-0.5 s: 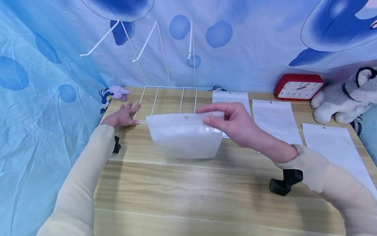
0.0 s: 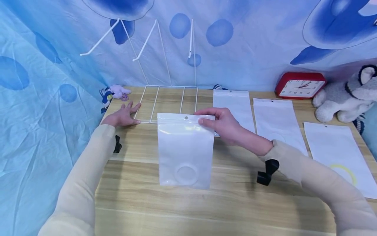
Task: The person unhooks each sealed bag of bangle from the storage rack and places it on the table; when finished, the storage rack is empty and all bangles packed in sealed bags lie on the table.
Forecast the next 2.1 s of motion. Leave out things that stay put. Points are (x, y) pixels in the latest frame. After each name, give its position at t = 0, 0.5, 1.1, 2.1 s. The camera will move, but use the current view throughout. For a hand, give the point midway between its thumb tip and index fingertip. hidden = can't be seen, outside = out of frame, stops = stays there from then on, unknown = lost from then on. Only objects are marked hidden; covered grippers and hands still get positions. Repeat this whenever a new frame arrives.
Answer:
white sealed bag with pale gray bangle: (186, 151) (186, 156) (189, 158) hidden

